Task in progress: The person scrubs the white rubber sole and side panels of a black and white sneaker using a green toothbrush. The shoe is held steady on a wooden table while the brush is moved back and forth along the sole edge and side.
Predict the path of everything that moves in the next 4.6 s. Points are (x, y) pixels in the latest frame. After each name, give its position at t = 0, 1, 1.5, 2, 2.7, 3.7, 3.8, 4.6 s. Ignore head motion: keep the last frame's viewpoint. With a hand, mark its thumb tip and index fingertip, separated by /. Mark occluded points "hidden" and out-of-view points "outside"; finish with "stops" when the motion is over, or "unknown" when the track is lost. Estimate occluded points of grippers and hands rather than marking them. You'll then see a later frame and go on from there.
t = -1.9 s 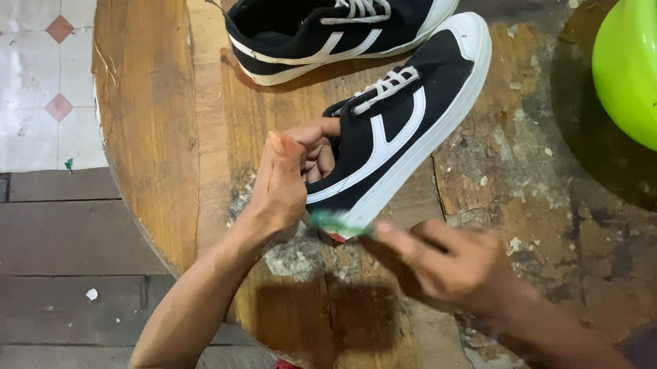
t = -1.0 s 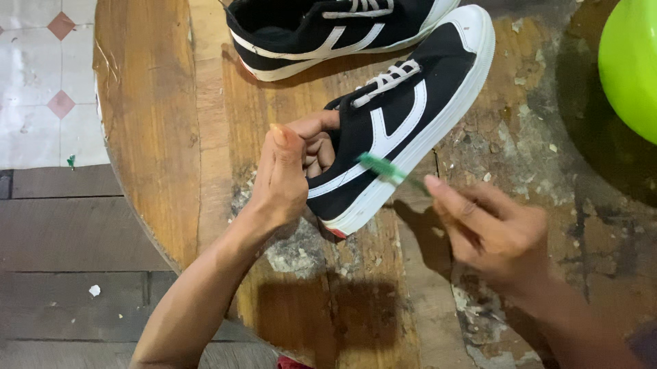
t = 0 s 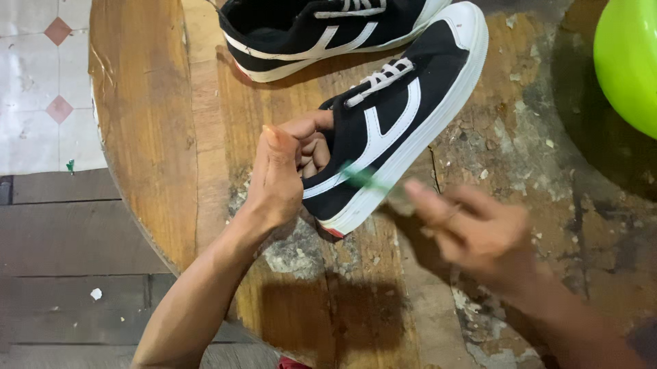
green toothbrush: (384, 186) (371, 201) (386, 181) (394, 173) (412, 154) (373, 194) (410, 155) (398, 167)
right hand: (416, 213)/(416, 183) (413, 222)/(400, 203) (431, 202)/(422, 183) (419, 211)/(427, 181) (443, 188)/(445, 162) (410, 213)/(404, 192) (435, 195)/(437, 171) (432, 199)/(429, 177)

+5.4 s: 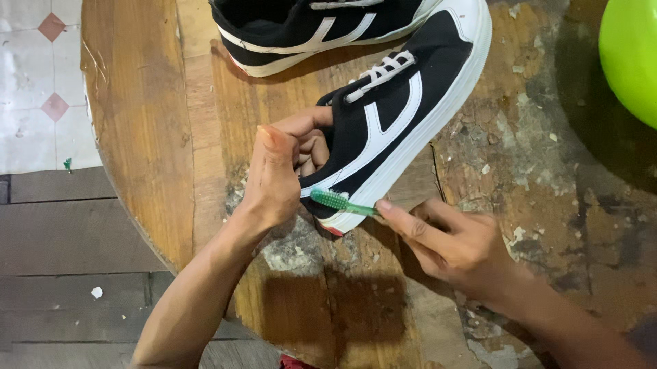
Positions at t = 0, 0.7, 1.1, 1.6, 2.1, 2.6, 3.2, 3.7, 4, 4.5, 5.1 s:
green toothbrush: (358, 209) (358, 210) (366, 201) (392, 170) (363, 205) (383, 182) (387, 177) (366, 203) (379, 185) (366, 200) (371, 194)
left hand: (268, 135)/(352, 132) (299, 114)/(352, 129) (306, 119)/(352, 125) stops
right hand: (403, 218)/(384, 205) (400, 220)/(383, 205) (399, 219)/(393, 201) (423, 207)/(427, 179) (402, 222)/(391, 207) (418, 208)/(415, 186) (415, 212)/(422, 181) (402, 218)/(394, 205) (416, 211)/(410, 193) (398, 230)/(395, 202) (401, 212)/(399, 193)

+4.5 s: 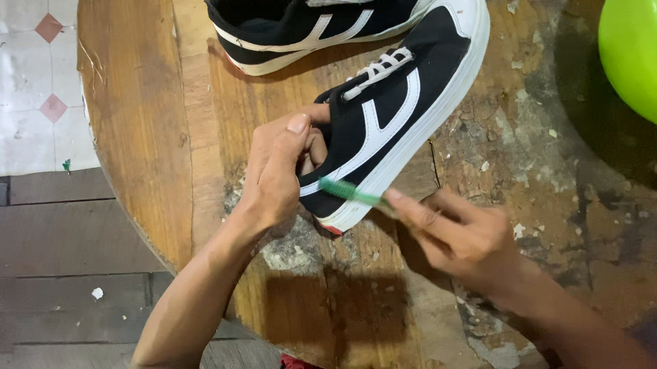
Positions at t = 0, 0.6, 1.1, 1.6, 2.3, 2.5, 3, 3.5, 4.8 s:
green toothbrush: (364, 198) (369, 191) (369, 191) (383, 177) (393, 167) (368, 198) (365, 200) (399, 161) (372, 190)
right hand: (397, 227)/(394, 199) (399, 209)/(398, 190) (411, 208)/(401, 195) (418, 201)/(414, 179) (424, 204)/(430, 175) (392, 228)/(395, 200) (398, 220)/(393, 197) (436, 191)/(436, 166) (411, 211)/(405, 191)

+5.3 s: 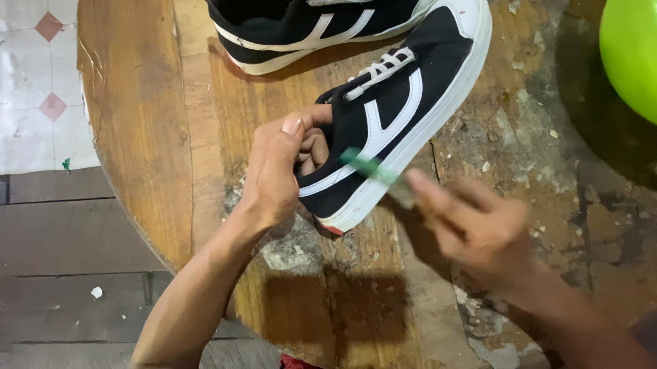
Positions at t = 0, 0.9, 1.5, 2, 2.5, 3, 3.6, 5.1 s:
green toothbrush: (385, 174) (371, 192) (402, 156) (369, 193) (398, 160) (368, 195) (391, 168) (372, 191)
right hand: (427, 196)/(422, 176) (402, 215)/(401, 191) (438, 188)/(437, 163) (406, 212)/(400, 195) (433, 191)/(433, 166) (405, 222)/(398, 198) (427, 195)/(424, 173) (411, 207)/(399, 189)

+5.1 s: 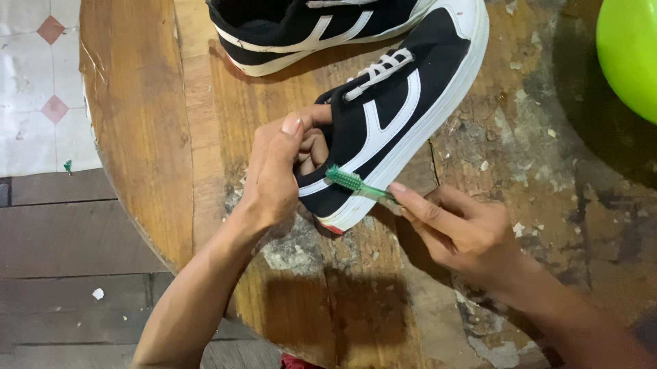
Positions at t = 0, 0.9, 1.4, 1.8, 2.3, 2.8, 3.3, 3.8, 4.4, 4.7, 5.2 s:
green toothbrush: (371, 191) (389, 167) (395, 162) (390, 168) (362, 197) (399, 157) (375, 181) (369, 187) (373, 185) (398, 160) (362, 199)
right hand: (410, 207)/(398, 188) (418, 200)/(425, 168) (433, 188)/(428, 166) (416, 196)/(422, 168) (396, 221)/(390, 200) (435, 189)/(434, 164) (410, 202)/(411, 180) (400, 208)/(399, 184) (407, 201)/(403, 184) (435, 195)/(433, 168) (397, 224)/(392, 199)

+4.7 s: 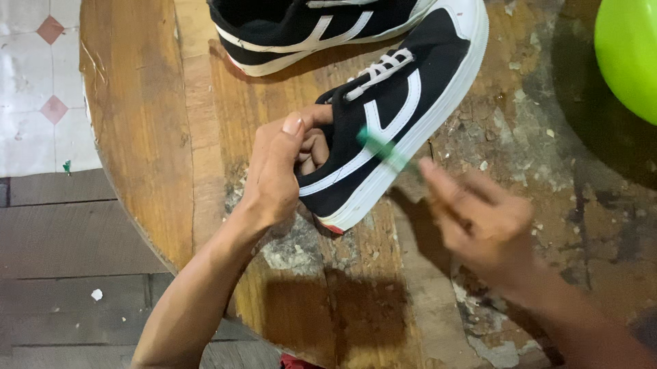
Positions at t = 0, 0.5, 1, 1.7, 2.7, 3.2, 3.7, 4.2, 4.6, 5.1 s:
green toothbrush: (398, 159) (362, 198) (407, 151) (376, 183) (359, 203) (385, 175) (393, 166) (363, 197) (365, 196) (398, 161)
right hand: (436, 194)/(433, 167) (397, 223)/(393, 198) (443, 174)/(439, 153) (424, 206)/(413, 185) (393, 224)/(389, 200) (421, 200)/(418, 177) (440, 186)/(426, 167) (395, 224)/(394, 196) (401, 213)/(393, 195) (430, 193)/(430, 166)

